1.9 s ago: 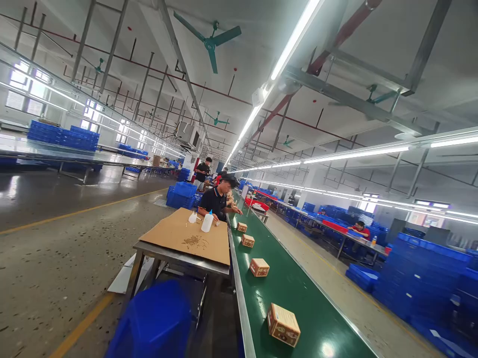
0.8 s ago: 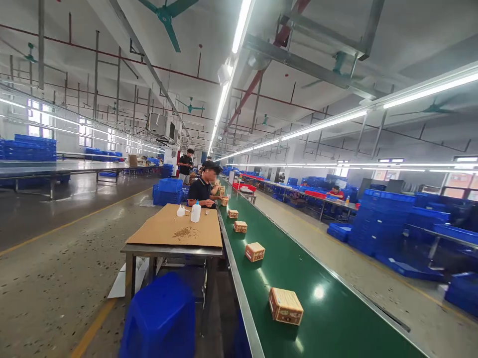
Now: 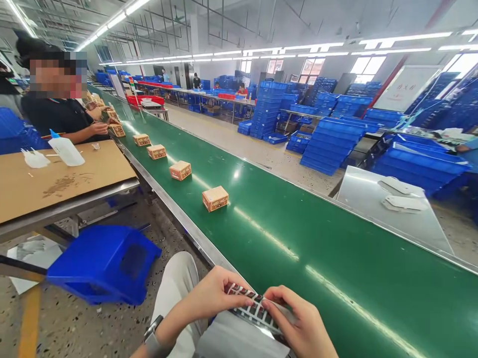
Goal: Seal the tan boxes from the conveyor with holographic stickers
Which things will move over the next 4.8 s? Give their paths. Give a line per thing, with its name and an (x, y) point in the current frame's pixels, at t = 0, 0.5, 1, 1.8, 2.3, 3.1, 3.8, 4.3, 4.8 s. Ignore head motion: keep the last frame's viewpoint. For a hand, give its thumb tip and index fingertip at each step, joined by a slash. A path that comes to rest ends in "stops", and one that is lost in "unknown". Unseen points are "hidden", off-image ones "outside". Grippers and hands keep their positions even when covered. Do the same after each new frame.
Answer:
holographic sticker sheet with white backing: (252, 316) (257, 313) (257, 320) (252, 312) (229, 327) (263, 331) outside (275, 327) (263, 316)
tan printed box: (215, 199) (215, 199) (215, 199) (215, 199) (241, 238) (269, 264) (292, 278) (348, 343) (348, 343)
left hand: (255, 303)/(255, 303) (257, 302)/(253, 310) (259, 302)/(262, 310) (242, 293)/(237, 294) (236, 339)/(237, 324) (265, 319)/(263, 316) (287, 351)/(283, 347) (266, 307)/(260, 311) (267, 317)/(264, 312)
right hand: (267, 298)/(265, 307) (268, 302)/(266, 314) (272, 309)/(268, 303) (267, 248)/(271, 235) (254, 246)/(260, 213) (286, 253)/(280, 251) (302, 269)/(304, 274) (304, 287)/(301, 279) (271, 301)/(268, 304)

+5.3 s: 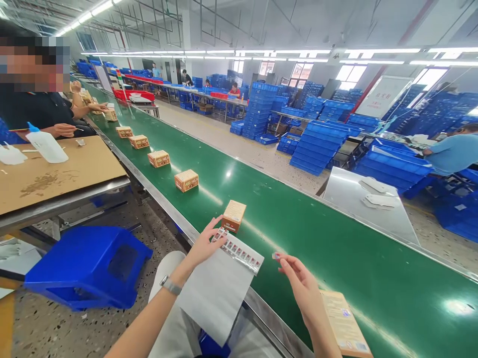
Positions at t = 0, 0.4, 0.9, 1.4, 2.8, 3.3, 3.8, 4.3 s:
holographic sticker sheet with white backing: (224, 275) (233, 281) (243, 294) (252, 306) (250, 305) (225, 273) (240, 285) (247, 295)
tan printed box: (234, 216) (239, 220) (249, 229) (257, 235) (310, 278) stops
tan printed box: (187, 180) (187, 180) (187, 180) (187, 180) (187, 180) (224, 212) (229, 220) (239, 226)
left hand: (229, 239)/(230, 240) (241, 243)/(242, 243) (249, 254)/(246, 258) (261, 266)/(255, 270) (258, 285)/(251, 294) (228, 235)/(226, 237) (238, 243)/(230, 248) (247, 257)/(239, 262)
right hand: (283, 260)/(277, 258) (264, 223)/(262, 224) (256, 216)/(256, 221) (267, 226)/(266, 229) (257, 278)/(253, 279) (284, 262)/(280, 258) (272, 229)/(269, 229) (254, 219)/(254, 223)

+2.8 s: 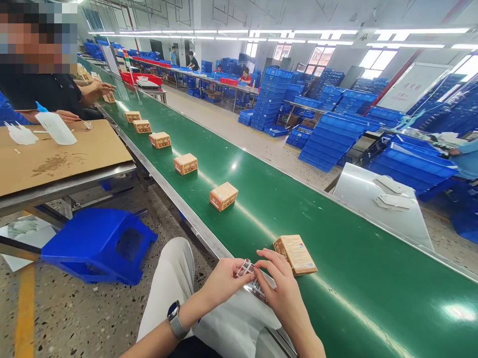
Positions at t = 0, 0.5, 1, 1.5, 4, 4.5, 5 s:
holographic sticker sheet with white backing: (248, 293) (224, 261) (239, 273) (245, 283) (229, 250) (231, 265) (238, 284)
tan printed box: (223, 196) (230, 202) (237, 210) (245, 218) hidden (322, 296) (322, 296)
tan printed box: (186, 163) (186, 163) (186, 163) (186, 163) (225, 213) (234, 212) (241, 217)
left hand: (257, 275)/(250, 283) (229, 224)/(227, 227) (239, 234)/(231, 237) (247, 247)/(239, 251) (227, 225)/(227, 222) (232, 227)/(232, 227) (248, 254)/(237, 257)
right hand: (257, 269)/(253, 269) (286, 255)/(282, 250) (276, 221)/(272, 222) (257, 211)/(257, 214) unknown

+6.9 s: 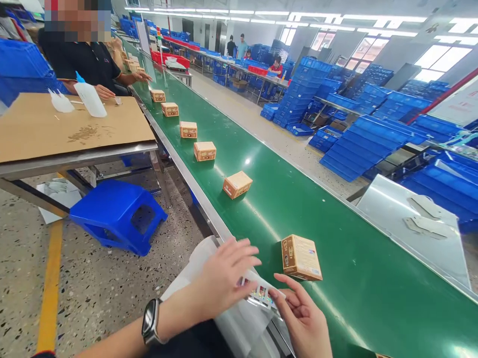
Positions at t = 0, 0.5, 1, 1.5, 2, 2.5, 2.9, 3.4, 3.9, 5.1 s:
holographic sticker sheet with white backing: (252, 303) (247, 300) (237, 292) (221, 272) (236, 266) (241, 273) (248, 284) (249, 284) (246, 288) (230, 273)
tan printed box: (238, 184) (238, 184) (238, 184) (238, 184) (267, 211) (277, 219) (283, 228) (409, 354) stops
left hand: (255, 282)/(262, 263) (258, 295)/(256, 293) (250, 282)/(245, 285) (245, 247)/(241, 250) (261, 247)/(259, 249) (269, 257)/(265, 259) (276, 268)/(270, 269) (275, 269)/(271, 273) (260, 270)/(257, 276) (248, 252)/(243, 254)
right hand: (272, 292)/(274, 276) (264, 292)/(261, 297) (264, 286)/(258, 275) (283, 250)/(280, 252) (281, 218)/(283, 216) (288, 219)/(286, 220) (293, 227)/(293, 231) (299, 248)/(299, 243) (275, 274)/(271, 258) (283, 246)/(282, 241)

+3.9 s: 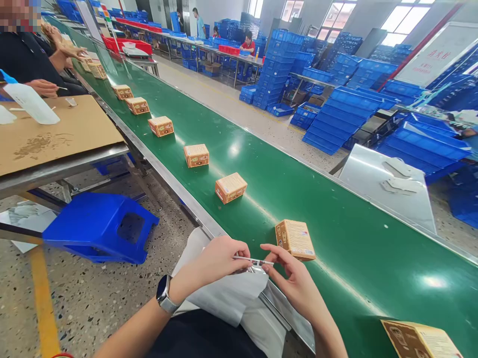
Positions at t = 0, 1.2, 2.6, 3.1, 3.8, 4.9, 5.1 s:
holographic sticker sheet with white backing: (239, 282) (223, 270) (248, 279) (251, 276) (224, 274) (236, 279) (240, 283)
tan printed box: (231, 187) (231, 187) (276, 225) (346, 286) stops
tan printed box: (196, 155) (196, 155) (196, 155) (196, 155) (196, 155) (265, 212) (270, 217)
left hand: (251, 262)/(249, 269) (238, 246)/(233, 249) (267, 264)/(263, 264) (265, 268)/(261, 262) (242, 249)/(237, 250) (260, 253)/(254, 252) (264, 257)/(259, 257)
right hand: (265, 263)/(260, 247) (271, 233)/(269, 229) (289, 217)/(298, 217) (269, 263)/(265, 252) (278, 235)/(276, 235) (277, 205)/(275, 207) (279, 209)/(282, 210)

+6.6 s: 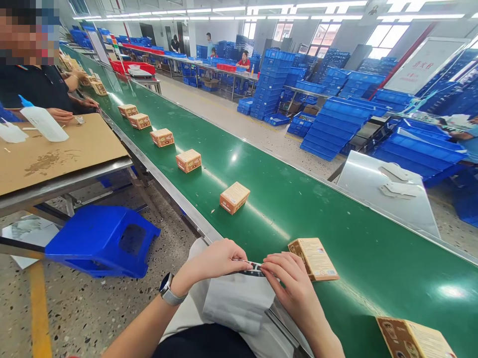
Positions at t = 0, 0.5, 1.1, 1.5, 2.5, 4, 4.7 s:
holographic sticker sheet with white backing: (239, 292) (231, 269) (237, 288) (241, 292) (255, 302) (239, 271) (245, 290)
tan printed box: (235, 197) (239, 204) (252, 213) (258, 219) (334, 281) stops
tan printed box: (188, 160) (188, 160) (188, 160) (188, 160) (188, 160) (240, 203) (254, 213)
left hand: (253, 267)/(239, 276) (240, 227)/(235, 231) (253, 246)/(245, 250) (259, 253)/(252, 258) (269, 274)/(263, 269) (241, 226)/(237, 228) (255, 246)/(250, 250)
right hand: (267, 270)/(260, 271) (273, 214)/(274, 207) (265, 207)/(264, 209) (272, 213)/(270, 215) (275, 265)/(278, 275) (281, 229)/(280, 227) (267, 208)/(266, 210)

